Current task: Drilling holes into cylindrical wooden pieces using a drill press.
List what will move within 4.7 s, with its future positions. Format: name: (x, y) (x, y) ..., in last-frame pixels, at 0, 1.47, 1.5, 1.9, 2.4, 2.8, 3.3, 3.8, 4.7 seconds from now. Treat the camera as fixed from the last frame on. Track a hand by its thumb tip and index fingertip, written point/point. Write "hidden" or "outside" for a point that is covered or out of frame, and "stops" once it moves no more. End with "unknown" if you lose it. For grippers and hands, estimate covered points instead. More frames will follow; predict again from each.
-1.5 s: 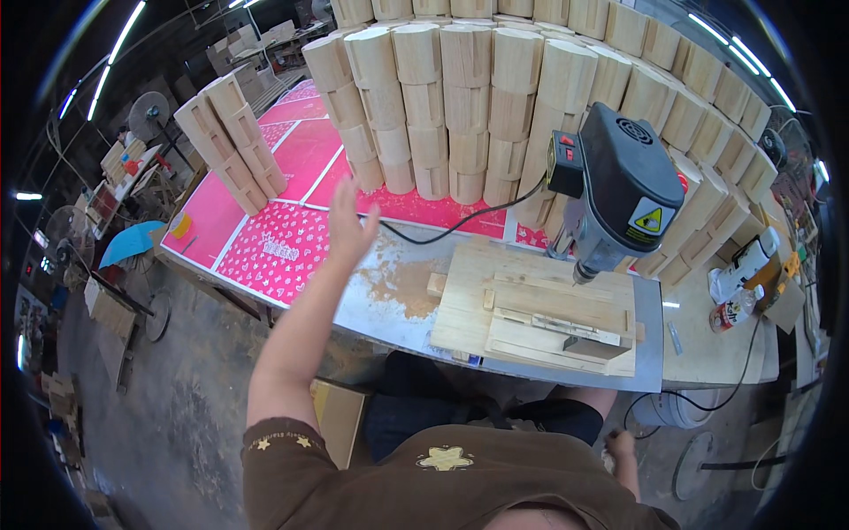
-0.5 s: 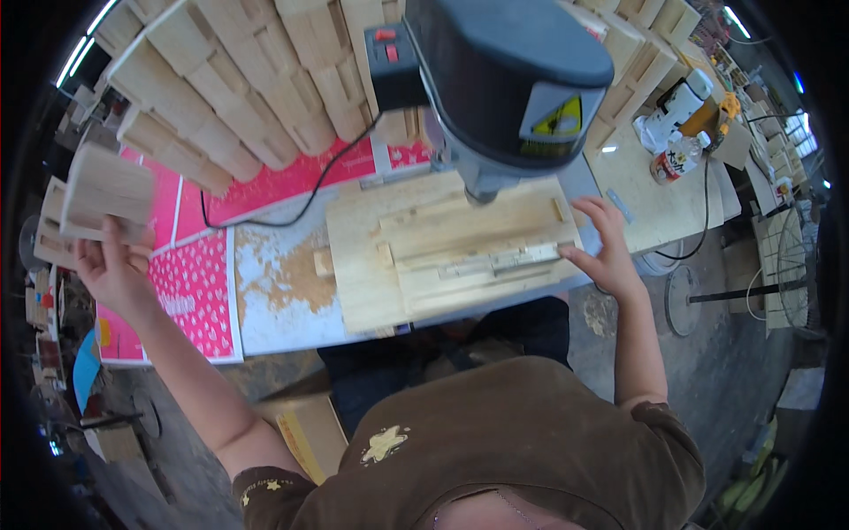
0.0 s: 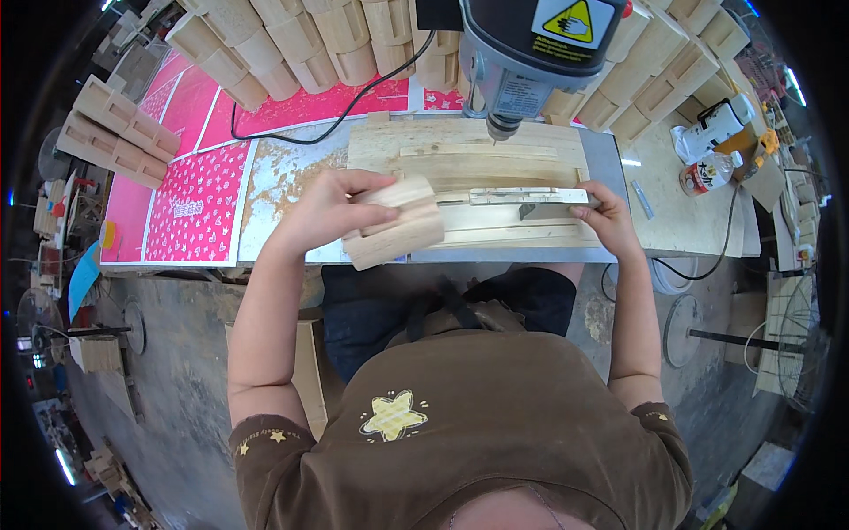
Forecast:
slotted cylindrical wooden piece: (393, 221) (470, 166) (469, 166) (476, 166) (468, 168) (465, 169) (494, 169) (496, 168) (445, 189)
sliding wooden jig: (515, 215) (517, 172) (517, 172) (527, 174) (519, 176) (514, 177) (541, 174) (542, 175) (514, 188)
drill press feed lever with red knob: (626, 9) hidden hidden outside (590, 146) (608, 127) (616, 93) (573, 146) (611, 9)
left hand: (387, 208)/(384, 174) (444, 204)/(432, 172) (443, 204)/(431, 174) (446, 203)/(439, 167) (440, 205)/(432, 174) (438, 205)/(430, 182) (463, 203)/(455, 169) (466, 200)/(458, 169) (420, 223)/(402, 207)
right hand: (571, 210)/(571, 193) (554, 176)/(557, 144) (556, 176)/(558, 142) outside (587, 159)/(578, 148) (610, 125)/(610, 135) (622, 58)/(628, 92) (569, 156)/(563, 158) (550, 186)/(554, 167)

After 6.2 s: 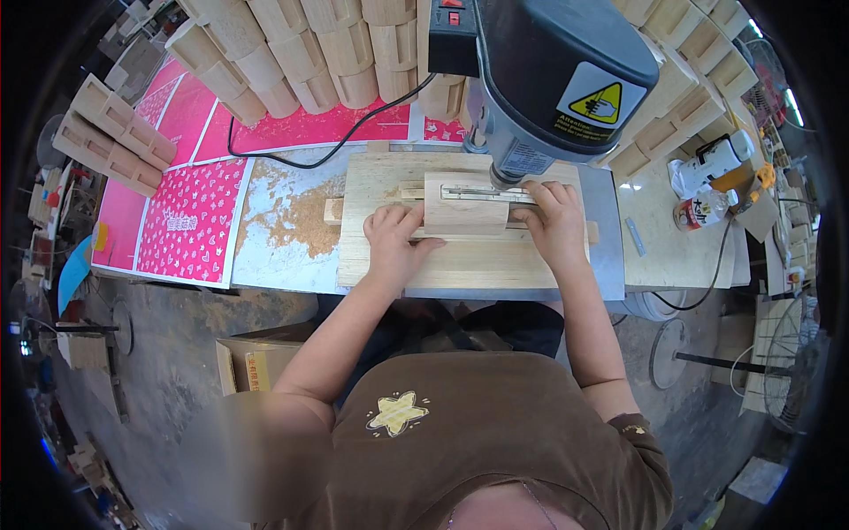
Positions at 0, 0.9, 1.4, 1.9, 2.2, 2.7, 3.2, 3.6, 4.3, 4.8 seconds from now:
slotted cylindrical wooden piece: (466, 205) (469, 206) (471, 204) (495, 206) (490, 208) (490, 206) (459, 214) (400, 261) (421, 251) (475, 236)
sliding wooden jig: (515, 212) (521, 214) (522, 212) (543, 215) (537, 213) (543, 211) (521, 217) (481, 261) (499, 254) (526, 239)
drill press feed lever with red knob: hidden (608, 200) (629, 150) (622, 173) (575, 189) (644, 54) stops
left hand: (438, 245)/(426, 209) (439, 244)/(428, 217) (439, 244)/(430, 207) (462, 240)/(455, 208) (460, 241)/(454, 210) (467, 237)/(457, 203) (435, 243)/(429, 222) (371, 290)/(356, 274) (394, 237)/(387, 257) (446, 260)/(427, 233)
right hand: (517, 212)/(527, 188) (610, 217)/(595, 213) (648, 138)/(639, 141) (634, 171)/(623, 182) (559, 213)/(555, 207) (622, 30)/(611, 36) (543, 218)/(549, 204) (531, 257)/(536, 237) (546, 253)/(549, 232) (541, 241)/(547, 220)

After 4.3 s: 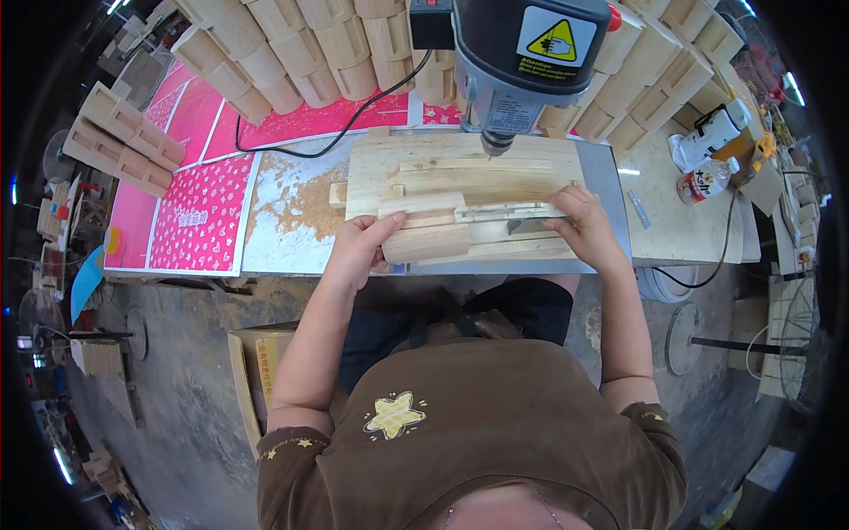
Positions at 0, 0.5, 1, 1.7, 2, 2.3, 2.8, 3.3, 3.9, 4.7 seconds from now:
slotted cylindrical wooden piece: (424, 227) (476, 210) (469, 182) (463, 185) (462, 182) (471, 183) (488, 179) (453, 188) (456, 185) (323, 216)
sliding wooden jig: (501, 228) (527, 212) (517, 185) (515, 189) (514, 186) (524, 188) (540, 184) (532, 184) (522, 184) (490, 226)
drill press feed lever with red knob: (613, 20) (613, 20) (613, 20) (596, 129) (569, 149) (606, 78) (588, 137) (556, 131) (527, 42) hidden
left hand: (397, 213)/(392, 235) (448, 233)/(429, 210) (443, 223)/(429, 187) (440, 223)/(429, 187) (438, 219)/(428, 194) (445, 219)/(435, 190) (463, 218)/(453, 185) (455, 218)/(440, 203) (448, 219)/(433, 199) (289, 224)/(294, 221)
right hand: (548, 224)/(549, 204) (543, 214)/(546, 192) (534, 184)/(535, 158) (606, 143)/(598, 151) (558, 171)/(553, 170) (606, 35)/(613, 61) (593, 153)/(595, 167) (570, 135)/(585, 146) (528, 181)/(533, 164) (545, 221)/(551, 199)

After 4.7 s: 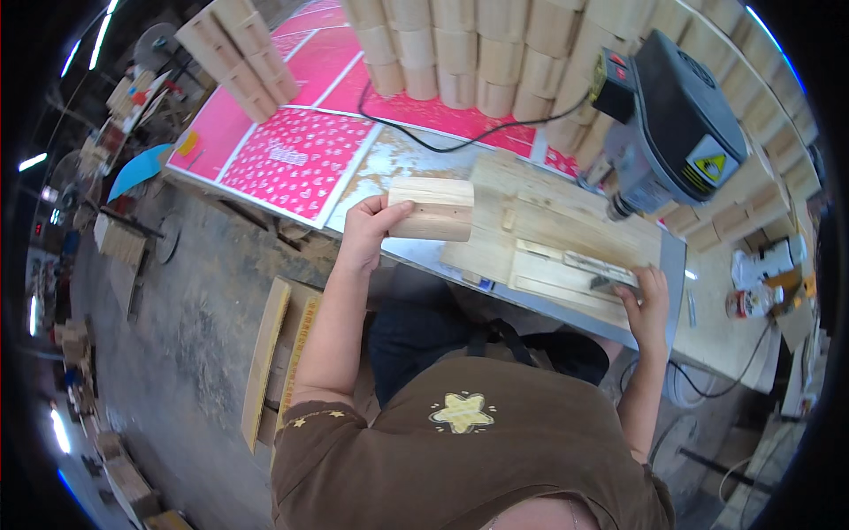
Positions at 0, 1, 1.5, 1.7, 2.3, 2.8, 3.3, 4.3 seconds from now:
slotted cylindrical wooden piece: (431, 209) (265, 145) (235, 135) (234, 128) (237, 117) stops
slotted cylindrical wooden piece: (362, 11) (362, 11) (362, 11) (362, 11) (362, 11) (359, 2) (481, 198) (595, 249)
sliding wooden jig: (573, 277) (587, 289) (607, 305) (608, 309) (591, 292) (572, 278) (569, 274) (623, 270)
left hand: (402, 203)/(404, 203) (267, 148)/(252, 143) (236, 134)/(224, 131) (234, 127)/(222, 122) (268, 61)/(249, 59) (366, 19)/(345, 6) (472, 196)/(474, 168) (562, 291)/(559, 240)
right hand: (620, 290)/(632, 273) (631, 307)/(644, 289) (646, 319)/(655, 299) (647, 319)/(655, 301) (631, 322)/(646, 300) (617, 308)/(631, 287) (616, 297)/(628, 275) (630, 280)/(643, 261)

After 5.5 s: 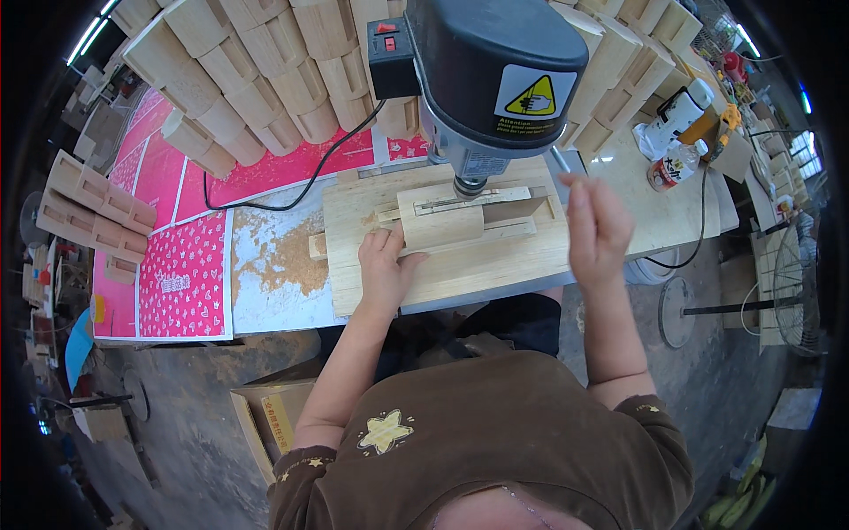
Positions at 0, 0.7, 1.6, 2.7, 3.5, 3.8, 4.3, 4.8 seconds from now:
slotted cylindrical wooden piece: (440, 217) (474, 212) (459, 208) (414, 255) (452, 213) (444, 217) stops
sliding wooden jig: (494, 213) (524, 208) (506, 204) (482, 248) (500, 212) stops
drill press feed lever with red knob: (566, 172) (568, 27) (530, 47) (580, 36) hidden hidden (576, 164) (589, 135)
left hand: (420, 258)/(404, 221) (452, 250)/(441, 212) (436, 247)/(431, 222) (387, 239)/(381, 260) (436, 252)/(411, 215) (422, 256)/(410, 229) stops
right hand: (571, 188)/(565, 186) (564, 16)/(568, 30) (550, 24)/(563, 53) (515, 237)/(518, 218) (505, 213)/(504, 179) (588, 116)/(601, 86) (586, 179)/(576, 176) (593, 119)/(591, 130)

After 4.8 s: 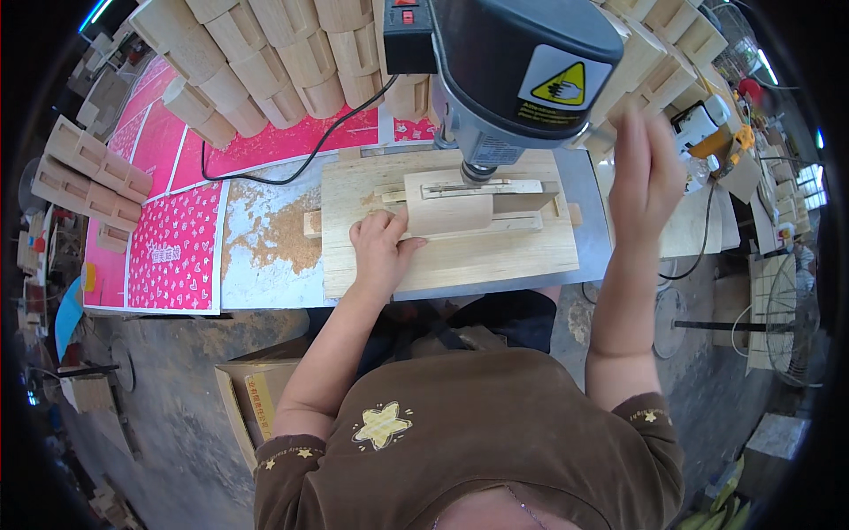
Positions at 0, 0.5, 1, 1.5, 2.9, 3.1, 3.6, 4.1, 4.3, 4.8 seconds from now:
slotted cylindrical wooden piece: (448, 204) (476, 203) (475, 202) (472, 203) (467, 222) (474, 200) (450, 202) stops
sliding wooden jig: (501, 204) (527, 204) (526, 202) (521, 204) (519, 228) (523, 205) (502, 205) stops
drill press feed lever with red knob: (605, 135) (588, 169) (601, 153) hidden hidden hidden hidden (613, 46) (602, 133) (565, 173)
left hand: (419, 245)/(410, 211) (443, 243)/(437, 208) (444, 241)/(436, 208) (448, 237)/(437, 213) (443, 233)/(429, 229) (455, 249)/(432, 207) (428, 243)/(413, 208) (423, 241)/(412, 205) stops
right hand: (614, 119)/(610, 130) (595, 183)/(587, 185) (609, 149)/(605, 148) (529, 200)/(527, 175) (523, 228)/(533, 208) (528, 210)/(535, 185) (542, 179)/(555, 150) (589, 25)/(583, 23) (613, 119)/(608, 116) (557, 198)/(554, 187)

